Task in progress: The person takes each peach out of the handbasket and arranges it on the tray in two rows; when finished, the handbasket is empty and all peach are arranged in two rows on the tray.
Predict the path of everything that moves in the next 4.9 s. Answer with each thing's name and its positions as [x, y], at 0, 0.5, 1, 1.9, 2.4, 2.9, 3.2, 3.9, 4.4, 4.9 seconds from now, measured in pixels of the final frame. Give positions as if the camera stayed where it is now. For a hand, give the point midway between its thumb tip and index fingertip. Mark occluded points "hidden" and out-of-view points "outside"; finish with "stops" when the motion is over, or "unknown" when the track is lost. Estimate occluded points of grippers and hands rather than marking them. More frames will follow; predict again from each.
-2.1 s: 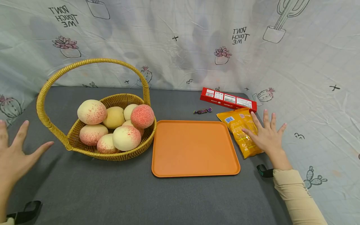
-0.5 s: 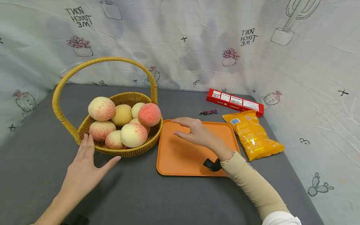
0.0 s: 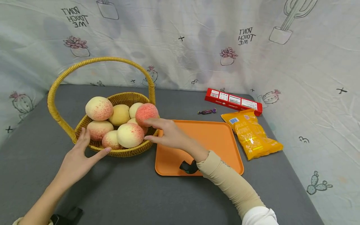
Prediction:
pale yellow peach with pink blush: [130, 135] [129, 134] [130, 133] [162, 114] [179, 110] [180, 115] [177, 119] [173, 124] [170, 123] [172, 121]
right hand: [141, 132] [127, 134] [128, 134] [163, 114] [180, 109] [180, 114] [177, 117] [171, 123] [167, 122] [170, 121]

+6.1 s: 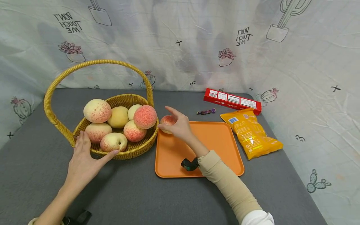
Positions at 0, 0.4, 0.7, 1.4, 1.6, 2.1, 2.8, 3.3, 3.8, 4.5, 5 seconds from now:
pink peach: [145, 117] [145, 117] [145, 117] [146, 118] [145, 118] [156, 120] [175, 117] [187, 116] [193, 118] [194, 122] [191, 123]
right hand: [159, 116] [146, 116] [145, 115] [144, 117] [145, 116] [156, 119] [176, 116] [188, 114] [194, 116] [194, 121] [189, 122]

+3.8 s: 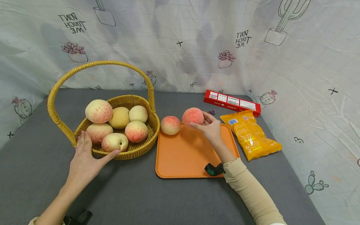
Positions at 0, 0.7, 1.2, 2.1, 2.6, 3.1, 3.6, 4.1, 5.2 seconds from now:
pink peach: [193, 118] [194, 123] [191, 124] stops
right hand: [194, 117] [194, 121] [189, 123] [190, 126] [190, 124] [180, 122] [152, 125] [135, 125] [128, 131]

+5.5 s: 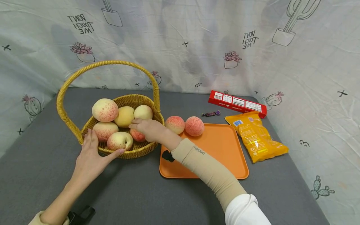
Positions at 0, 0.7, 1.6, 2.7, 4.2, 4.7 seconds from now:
red and yellow peach: [139, 131] [142, 125] [163, 117] [198, 116] [214, 126] [214, 127]
right hand: [134, 130] [137, 125] [163, 116] [198, 114] [215, 124] [214, 125]

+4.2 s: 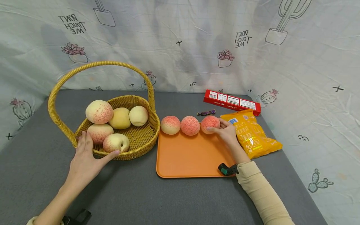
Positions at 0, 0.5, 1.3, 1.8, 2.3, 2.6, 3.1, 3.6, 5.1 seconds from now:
right hand: [211, 122] [209, 124] [209, 124] [209, 123] [206, 116] [193, 117] [165, 120] [137, 128] [116, 140]

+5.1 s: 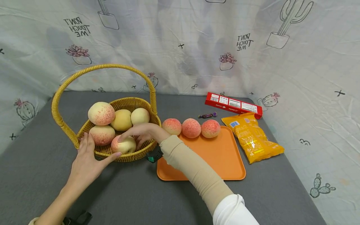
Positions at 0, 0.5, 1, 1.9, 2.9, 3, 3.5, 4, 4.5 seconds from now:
yellow peach with pink speckles: [124, 144] [125, 143] [135, 128] [195, 119] [231, 123] [230, 124] [230, 128] [230, 130] [229, 131]
right hand: [118, 142] [123, 145] [134, 126] [196, 118] [232, 122] [232, 123] [233, 127] [232, 130] [230, 129]

